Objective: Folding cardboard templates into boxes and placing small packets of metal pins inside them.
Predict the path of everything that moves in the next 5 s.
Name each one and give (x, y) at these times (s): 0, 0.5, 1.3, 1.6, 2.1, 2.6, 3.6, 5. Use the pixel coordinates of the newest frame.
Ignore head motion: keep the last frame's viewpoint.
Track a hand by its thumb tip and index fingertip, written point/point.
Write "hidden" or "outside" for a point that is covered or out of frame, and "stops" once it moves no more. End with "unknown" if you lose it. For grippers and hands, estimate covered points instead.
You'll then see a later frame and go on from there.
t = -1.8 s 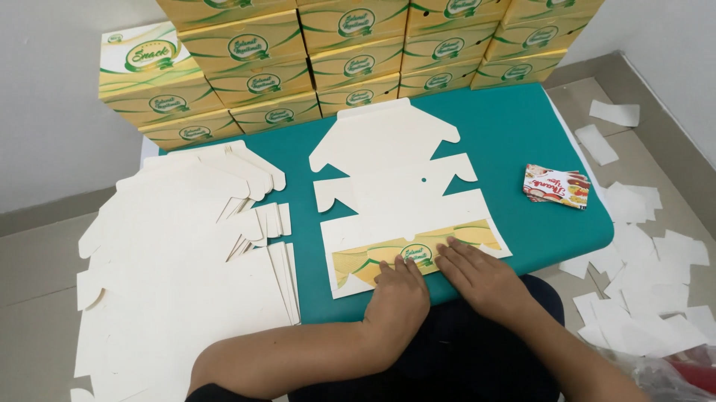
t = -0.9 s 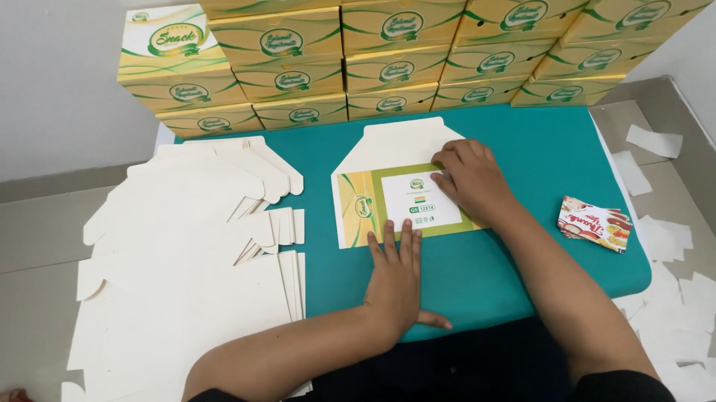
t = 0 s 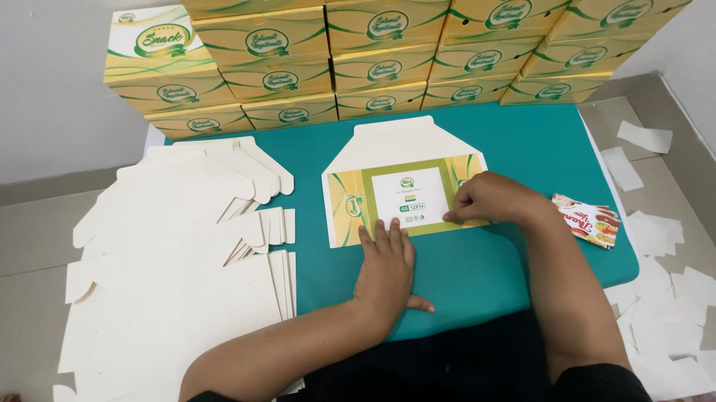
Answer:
yellow and white cardboard snack box template: (405, 184) (407, 184) (404, 184) (405, 182) (397, 160) (396, 166) (400, 168) (445, 209)
left hand: (433, 308)/(399, 233) (431, 309)/(393, 236) (393, 246)/(373, 177) (397, 221)/(377, 183) (389, 199)/(402, 163) (423, 253)/(397, 194) (429, 285)/(389, 215) (371, 205)/(391, 201)
right hand: (450, 222)/(469, 220) (426, 238)/(463, 217) (441, 229)/(426, 182) (450, 215)/(448, 192) (430, 189)/(433, 144) (424, 210)/(430, 193) (469, 188)/(467, 188) (399, 286)/(405, 279)

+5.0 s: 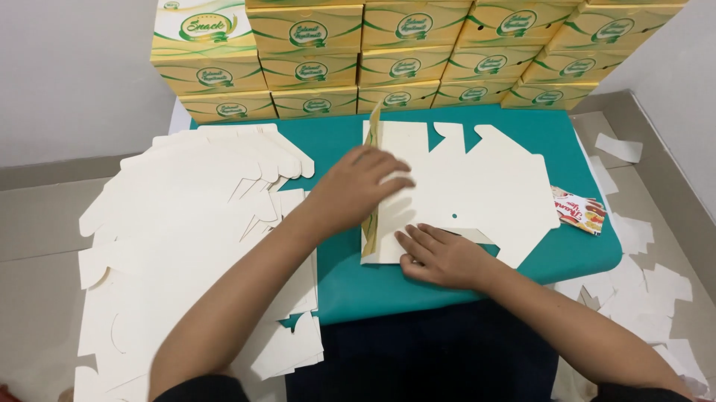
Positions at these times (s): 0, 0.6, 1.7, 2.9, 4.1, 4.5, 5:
yellow and white cardboard snack box template: (453, 190) (427, 181) (429, 178) (428, 165) (427, 171) stops
left hand: (387, 185)/(406, 181) (334, 215)/(326, 196) (363, 220)/(329, 212) (365, 219)/(331, 214) (370, 212)/(329, 212) stops
right hand: (408, 263)/(413, 257) (385, 238)/(380, 225) (376, 264)/(373, 228) (411, 190)/(410, 173) (413, 200)/(427, 210) stops

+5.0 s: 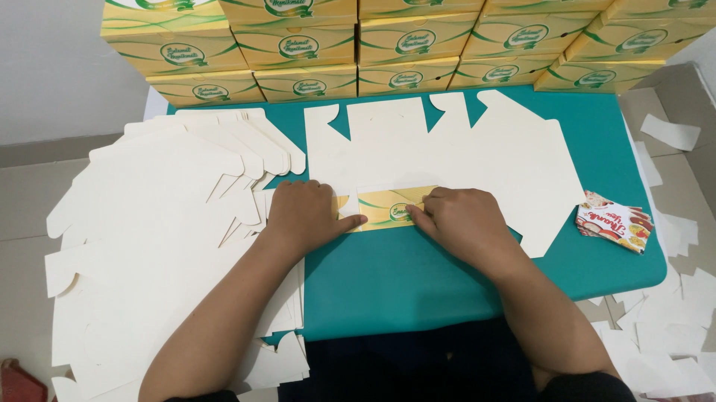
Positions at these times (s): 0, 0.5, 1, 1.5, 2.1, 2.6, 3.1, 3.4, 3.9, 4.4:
left hand: (363, 216)/(319, 210) (363, 215)/(320, 209) (366, 212)/(321, 209) (366, 211)/(323, 204) (367, 208)/(325, 201) (417, 226)/(377, 203) (392, 193)/(414, 148) (470, 225)/(479, 207) (482, 252)/(494, 217) (479, 251)/(490, 212)
right hand: (411, 207)/(433, 220) (412, 208)/(434, 223) (430, 249)/(435, 220) (495, 240)/(488, 213) (461, 230)/(462, 208) (441, 235)/(458, 210) (445, 239)/(461, 215) (455, 248)/(460, 220) (525, 275)/(535, 249) (490, 232)/(502, 206)

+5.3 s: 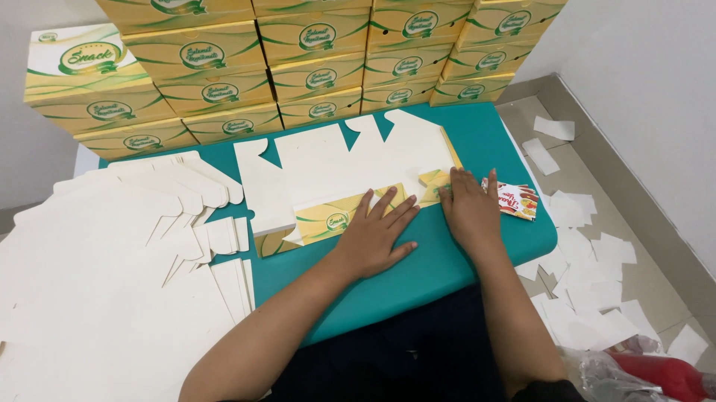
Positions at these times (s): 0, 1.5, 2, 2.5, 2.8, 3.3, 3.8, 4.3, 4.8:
yellow and white cardboard snack box template: (349, 176) (362, 185) (350, 238) (392, 278) (383, 274) (332, 241) (337, 190) (342, 189) (351, 189)
left hand: (417, 244)/(417, 209) (430, 236)/(435, 210) (387, 282)/(395, 274) (368, 397)/(350, 338) (284, 396)/(273, 349) (213, 269)/(196, 221) (237, 200)/(212, 174) (247, 225)/(244, 196) (261, 228)/(257, 225)
right hand: (440, 188)/(452, 174) (485, 192)/(466, 174) (475, 318)/(476, 241) (460, 360)/(444, 338) (366, 384)/(365, 354) (295, 336)/(265, 311) (276, 229)/(267, 219) (277, 227)/(265, 207) (283, 237)/(285, 233)

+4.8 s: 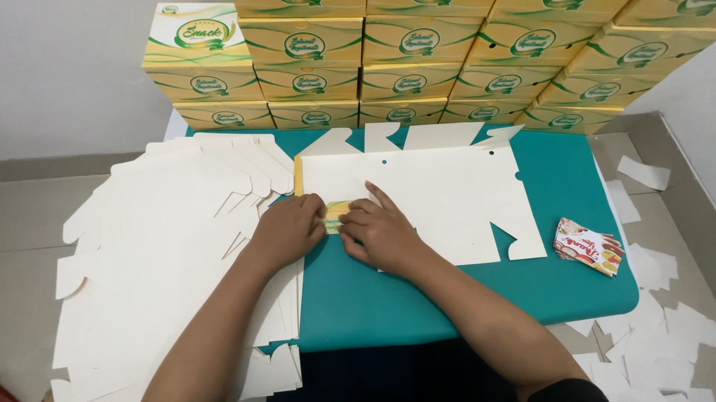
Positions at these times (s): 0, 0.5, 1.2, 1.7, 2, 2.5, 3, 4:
left hand: (321, 221)/(317, 217) (333, 217)/(313, 223) (339, 217)/(335, 210) (343, 226)/(356, 212) (348, 235)/(368, 221) (354, 234)/(370, 223) (369, 251)/(373, 232) (380, 257)/(389, 235)
right hand: (341, 235)/(343, 231) (343, 241)/(348, 239) (388, 277)/(358, 237) (389, 204)/(389, 160) (386, 206)/(392, 156) (408, 219)/(420, 159) (406, 222)/(414, 171) (445, 251)/(437, 234)

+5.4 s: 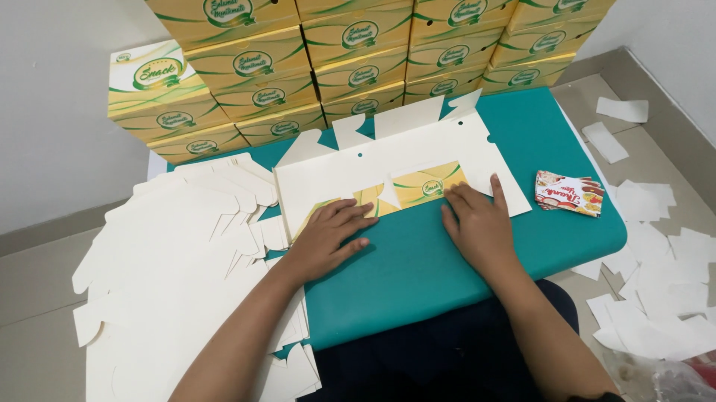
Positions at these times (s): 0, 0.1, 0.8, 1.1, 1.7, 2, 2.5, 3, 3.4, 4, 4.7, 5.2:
yellow and white cardboard snack box template: (397, 168) (397, 167) (389, 165) (389, 166) (392, 165) (386, 165) (371, 159) (356, 148) (356, 151) (348, 152) (354, 143) (355, 144)
left hand: (372, 241)/(377, 221) (372, 240)/(378, 221) (371, 239)/(378, 221) (372, 238)/(379, 221) (371, 235)/(377, 220) (371, 234)/(378, 220) (361, 234)/(370, 213) (392, 197)/(383, 143) (367, 187)/(346, 165) (331, 193)/(352, 155) (376, 179)/(381, 173) (377, 178)/(381, 162)
right hand: (445, 205)/(446, 192) (439, 225)/(438, 210) (501, 189)/(500, 160) (479, 185)/(479, 167) (514, 180)/(514, 173) (475, 182)/(472, 174) (446, 169)/(438, 168) (410, 169)/(417, 174) (414, 164)/(414, 164) (413, 166)/(409, 162) (409, 173)/(405, 170) (414, 165)/(406, 163)

